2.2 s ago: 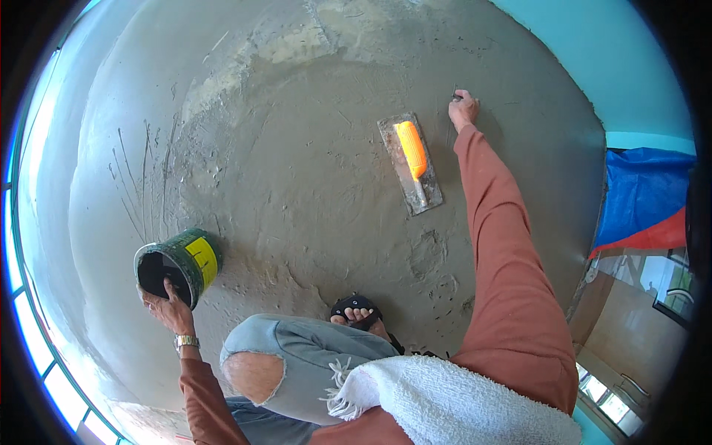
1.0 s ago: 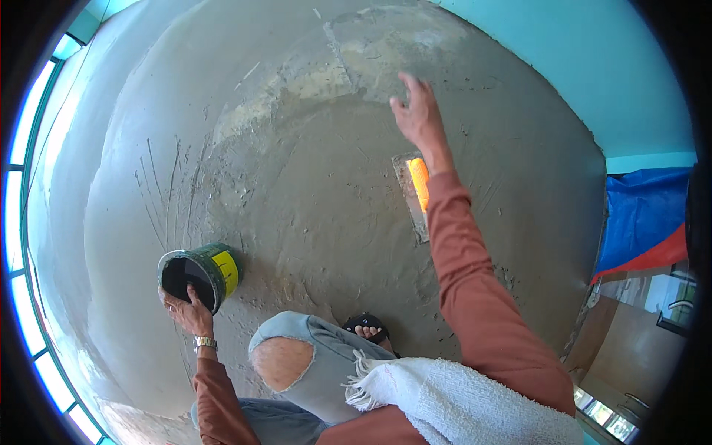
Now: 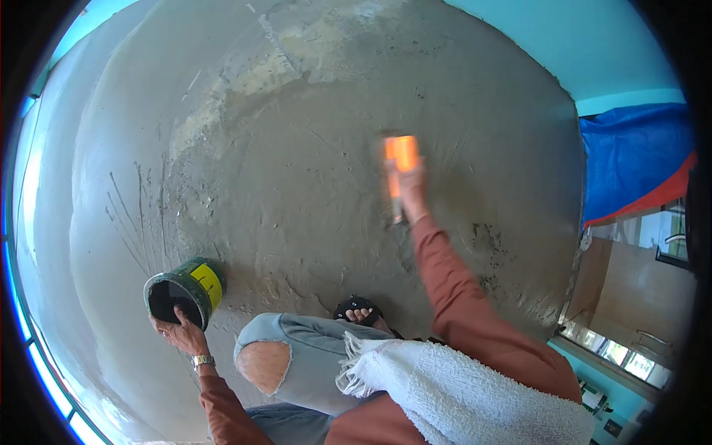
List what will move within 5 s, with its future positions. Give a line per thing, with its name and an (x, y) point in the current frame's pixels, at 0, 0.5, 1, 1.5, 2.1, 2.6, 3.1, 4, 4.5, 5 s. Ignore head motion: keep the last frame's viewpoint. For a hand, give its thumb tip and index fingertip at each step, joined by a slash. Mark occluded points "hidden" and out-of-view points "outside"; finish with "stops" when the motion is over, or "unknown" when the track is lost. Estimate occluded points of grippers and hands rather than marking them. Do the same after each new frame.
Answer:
steel trowel with orange handle: (398, 176) (460, 163) (385, 116) (287, 206) (402, 139) (404, 243) (405, 237) (444, 272) (314, 182) (225, 219)
right hand: (388, 166)/(398, 165) (472, 144)/(473, 148) (376, 100)/(387, 95) (277, 212)/(281, 186) (395, 136)/(401, 120) (400, 251)/(394, 238) (401, 249)/(406, 237) (447, 264)/(446, 264) (308, 170)/(313, 170) (211, 219)/(216, 212)

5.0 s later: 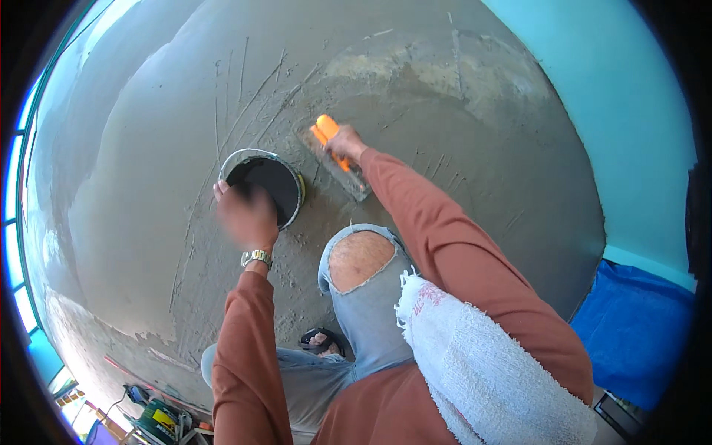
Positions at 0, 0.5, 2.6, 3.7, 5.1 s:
steel trowel with orange handle: (333, 155) (377, 162) (352, 112) (279, 186) (346, 137)
green bucket with yellow label: (264, 191) (269, 189) (198, 299) stops
left hand: (259, 192)/(221, 180) (267, 191)/(228, 180) (176, 295)/(183, 304) (185, 294)/(169, 305) (184, 302)/(167, 311)
right hand: (325, 147)/(331, 144) (366, 147)/(370, 145) (359, 82)/(376, 76) (281, 188)/(271, 171) (329, 122)/(335, 117)

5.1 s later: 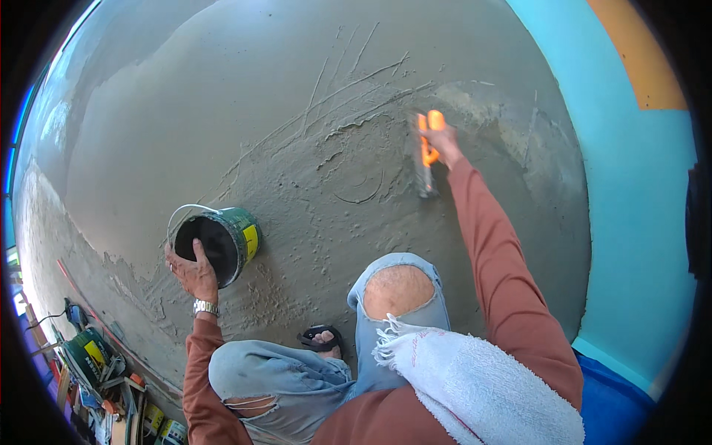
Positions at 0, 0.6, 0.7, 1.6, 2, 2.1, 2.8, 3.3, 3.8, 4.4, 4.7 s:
steel trowel with orange handle: (426, 154) (332, 201) (336, 213) (428, 224) (416, 256) (407, 268) (398, 306) (368, 250) (424, 163) (441, 115) (393, 84)
left hand: (193, 242)/(166, 244) (200, 234)/(171, 237) (200, 234)/(171, 237) (197, 240)/(167, 241) (194, 243)/(173, 238) (189, 250)/(171, 239) (202, 255)/(183, 235) (202, 255)/(181, 237) (187, 262)/(182, 252) stops
right hand: (418, 133)/(424, 132) (329, 193)/(326, 185) (333, 205)/(327, 195) (425, 221)/(434, 210) (419, 266)/(427, 255) (414, 287)/(421, 273) (425, 320)/(436, 299) (389, 271)/(402, 250) (428, 145)/(442, 140) (442, 95)/(450, 95) (384, 67)/(396, 63)

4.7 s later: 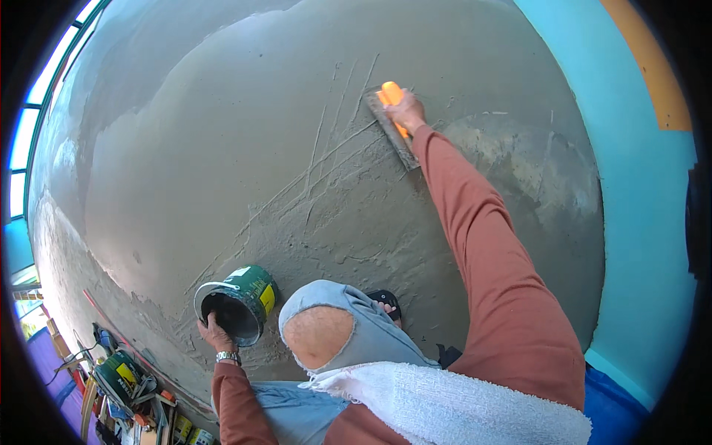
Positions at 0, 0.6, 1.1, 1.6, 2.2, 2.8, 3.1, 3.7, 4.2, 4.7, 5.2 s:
steel trowel with orange handle: (395, 126) (348, 218) (436, 131) (415, 89) (393, 90) (365, 117) (382, 85) (355, 157) (428, 135) (411, 149) (430, 132)
right hand: (384, 109)/(397, 101) (343, 209)/(352, 194) (434, 107)/(445, 104) (409, 65)/(415, 63) (380, 75)/(385, 63) (357, 108)/(355, 92) (371, 65)/(373, 56) (343, 161)/(334, 136) (421, 113)/(428, 106) (406, 136)/(411, 122) (418, 119)/(420, 107)

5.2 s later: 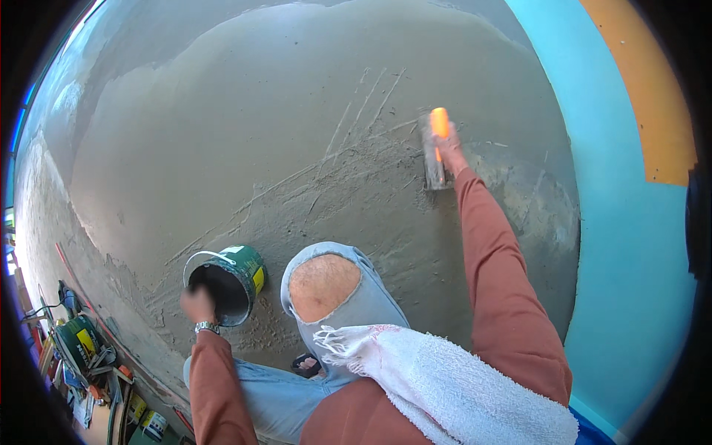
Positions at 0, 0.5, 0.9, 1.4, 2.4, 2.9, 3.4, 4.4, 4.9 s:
steel trowel with orange handle: (436, 150) (439, 154) (411, 143) (418, 147) (403, 183) (441, 186) (419, 192) (419, 181) (342, 216)
right hand: (428, 136)/(432, 126) (428, 140)/(435, 129) (402, 129)/(409, 121) (402, 135)/(410, 124) (403, 170)/(410, 158) (440, 173)/(447, 157) (418, 182)/(424, 166) (413, 162)/(420, 157) (336, 222)/(340, 207)

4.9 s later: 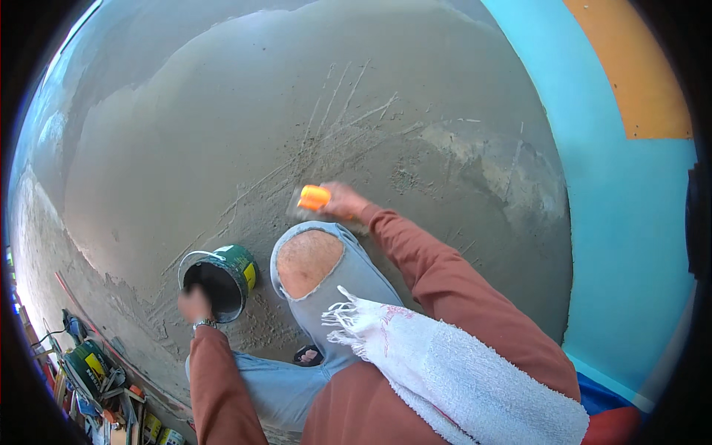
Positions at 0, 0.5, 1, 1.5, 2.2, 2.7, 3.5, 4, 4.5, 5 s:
steel trowel with orange handle: (323, 206) (429, 167) (410, 168) (394, 170) (367, 170) (374, 155) (328, 200) (353, 196) (371, 191) (328, 207)
right hand: (317, 212)/(319, 198) (424, 148)/(435, 147) (406, 146)/(415, 146) (387, 143)/(399, 147) (360, 153)/(371, 147) (363, 137)/(375, 133) (329, 197)/(335, 176) (353, 181)/(363, 168) (367, 174)/(381, 161) (332, 204)/(339, 183)

